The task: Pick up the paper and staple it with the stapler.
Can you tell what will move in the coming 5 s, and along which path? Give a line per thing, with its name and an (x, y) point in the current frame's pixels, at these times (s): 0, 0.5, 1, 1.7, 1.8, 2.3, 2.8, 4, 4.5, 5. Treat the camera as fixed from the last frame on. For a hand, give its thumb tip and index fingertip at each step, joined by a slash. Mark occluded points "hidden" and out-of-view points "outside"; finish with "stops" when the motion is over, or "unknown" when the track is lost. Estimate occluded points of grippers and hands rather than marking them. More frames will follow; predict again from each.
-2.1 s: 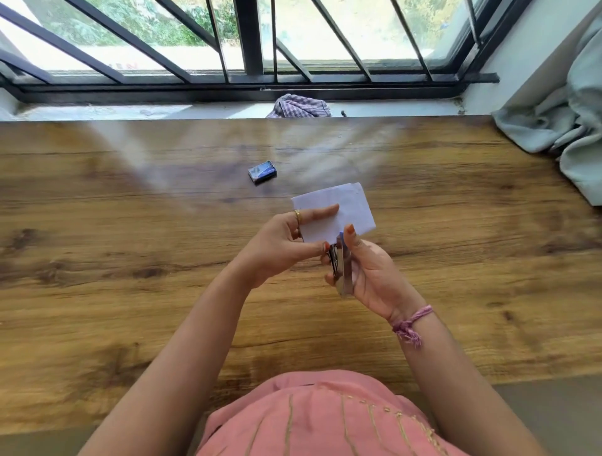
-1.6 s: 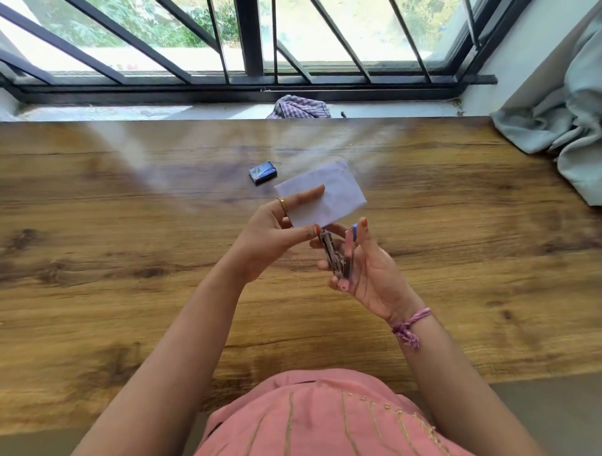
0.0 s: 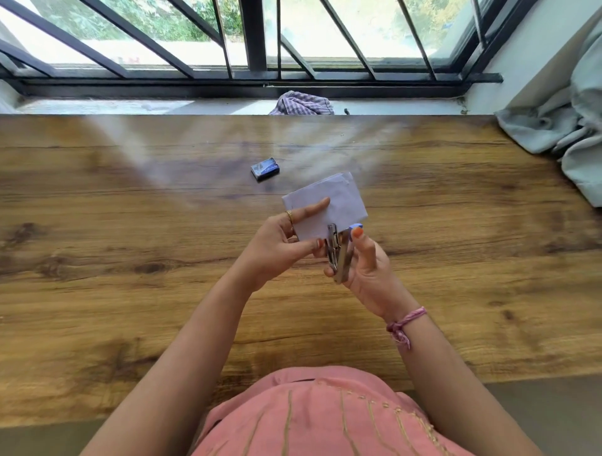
folded white paper: (326, 206) (328, 209) (329, 209) (331, 201) (331, 201) (327, 207) (308, 200) (315, 216) (310, 235) (312, 239)
metal stapler with blue tips: (341, 252) (338, 258) (335, 257) (339, 251) (339, 252) (336, 259) (341, 258) (343, 269) stops
left hand: (321, 244)/(327, 201) (325, 245)/(333, 202) (322, 244)/(331, 202) (343, 235)/(335, 193) (343, 233)/(334, 192) (335, 241)/(333, 206) (308, 237)/(313, 200) (260, 207)/(244, 180) (294, 241)/(299, 232) (290, 227)/(305, 215)
right hand: (350, 223)/(319, 230) (339, 235)/(326, 237) (333, 236)/(328, 240) (333, 231)/(328, 224) (334, 230)/(328, 223) (327, 232)/(324, 229) (328, 247)/(326, 233) (330, 221)/(329, 217) (334, 238)/(324, 225) (339, 235)/(328, 222)

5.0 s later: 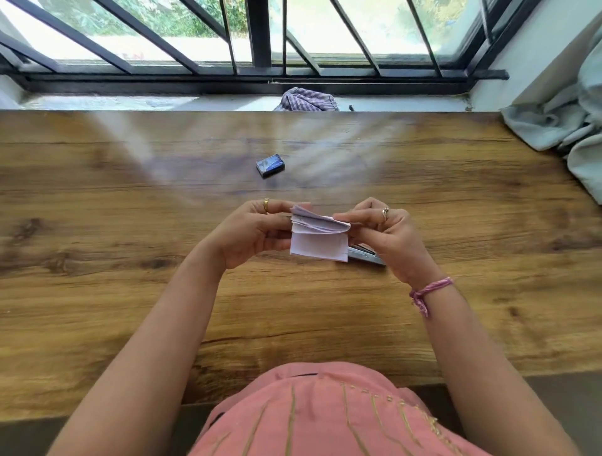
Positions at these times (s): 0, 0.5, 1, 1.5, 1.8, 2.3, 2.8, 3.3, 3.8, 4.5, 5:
folded white paper: (319, 234) (314, 237) (321, 209) (320, 199) (316, 203) (323, 213) (321, 213) (328, 225) (326, 239) (325, 247) (325, 248)
left hand: (297, 222)/(313, 210) (290, 226)/(301, 228) (275, 179)/(294, 188) (329, 218)/(323, 218) (320, 221)/(318, 221) (324, 228)/(326, 225) (323, 232)/(323, 227) (328, 245)/(330, 234) (323, 259)/(325, 249) (321, 267)/(323, 255) (328, 274)/(341, 247)
right hand: (345, 230)/(335, 218) (347, 231)/(329, 228) (338, 224)/(343, 205) (332, 215)/(342, 203) (347, 207)/(343, 207) (338, 221)/(337, 217) (329, 229)/(338, 223) (338, 225)/(337, 221) (337, 232)/(335, 229) (338, 231)/(336, 233) (333, 227)/(331, 234)

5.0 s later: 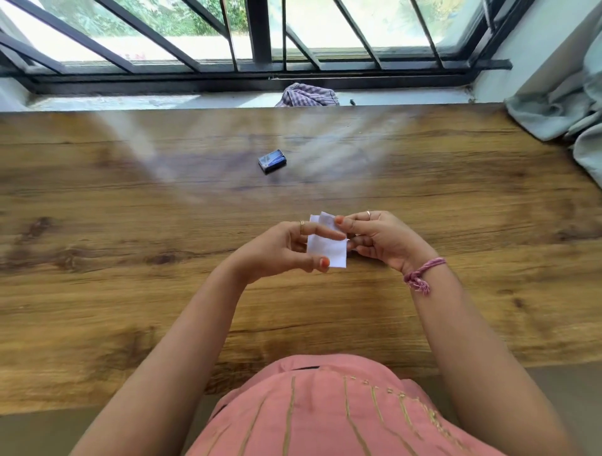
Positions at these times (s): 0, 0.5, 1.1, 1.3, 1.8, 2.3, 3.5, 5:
folded white paper: (327, 241) (309, 213) (311, 197) (314, 199) (319, 203) (320, 202) (322, 197) (321, 204)
metal stapler with blue tips: (354, 244) (359, 244) (347, 242) (342, 247) (339, 245) (340, 244) (342, 245) (351, 244)
left hand: (330, 266)/(343, 239) (316, 241)/(318, 197) (313, 232)/(311, 180) (316, 232)/(312, 180) (319, 237)/(320, 186) (331, 236)/(325, 184) (328, 232)/(326, 183) (350, 230)/(334, 189)
right hand: (335, 220)/(332, 227) (350, 264)/(349, 226) (350, 229)/(329, 230) (342, 227)/(319, 232) (338, 218)/(319, 234) (334, 217)/(320, 231) (343, 221)/(325, 227) (343, 220)/(331, 229)

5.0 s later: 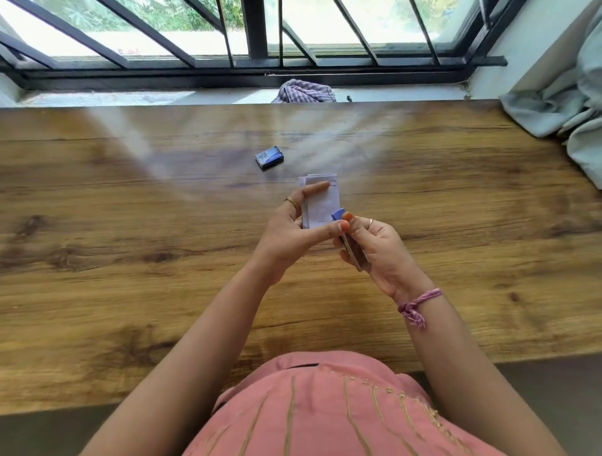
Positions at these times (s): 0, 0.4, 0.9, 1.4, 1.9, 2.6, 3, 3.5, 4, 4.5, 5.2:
folded white paper: (320, 200) (318, 196) (314, 190) (322, 205) (324, 206) (326, 193) (322, 191) (320, 198) (306, 194) (306, 195) (305, 206)
metal stapler with blue tips: (350, 240) (347, 236) (347, 229) (354, 237) (353, 236) (352, 233) (348, 231) (343, 232) (353, 237) (368, 222) (364, 225)
left hand: (349, 226)/(333, 185) (337, 213)/(327, 185) (332, 213)/(326, 175) (315, 226)/(323, 192) (314, 227)/(330, 192) (344, 209)/(337, 211) (336, 205)/(328, 210) (308, 195)/(316, 206) (293, 192)/(299, 197) (292, 195)/(296, 200) (295, 205)/(298, 211)
right hand: (342, 216)/(330, 225) (335, 215)/(329, 219) (337, 205)/(327, 213) (354, 210)/(335, 226) (346, 210)/(330, 226) (342, 204)/(329, 216) (334, 204)/(323, 216) (335, 207)/(321, 221) (347, 224)/(337, 218) (357, 223)/(369, 205) (353, 204)/(364, 190)

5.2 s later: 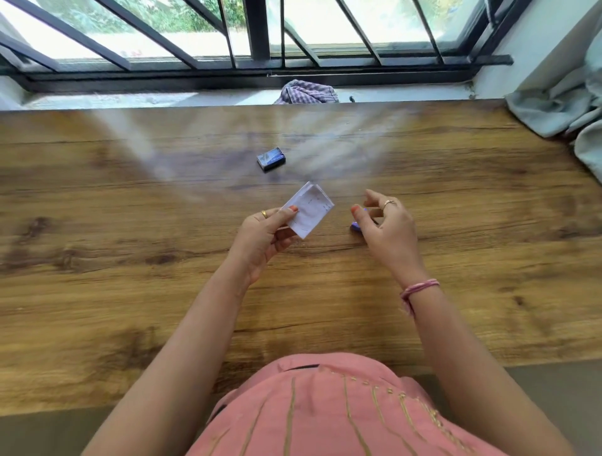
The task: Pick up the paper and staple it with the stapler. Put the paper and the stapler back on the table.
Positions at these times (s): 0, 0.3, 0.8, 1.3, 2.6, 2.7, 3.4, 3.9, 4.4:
folded white paper: (307, 209) (305, 216) (261, 214) (213, 199) (219, 198) (220, 196) (230, 173) stops
metal stapler with blue tips: (363, 225) (363, 225) (363, 225) (363, 225) (366, 225) (360, 219) (320, 166) stops
left hand: (296, 208)/(299, 214) (294, 213)/(299, 218) (248, 225)/(240, 221) (209, 209)/(198, 215) (226, 219)/(203, 197) (229, 215)/(205, 196) (245, 189)/(217, 177) stops
right hand: (354, 207)/(366, 192) (332, 210)/(335, 203) (287, 213)/(286, 211) (282, 225)/(276, 218) (370, 235)/(376, 220) (364, 228)/(370, 214) (322, 174)/(326, 168) (292, 172)/(292, 154) (283, 180)/(276, 167)

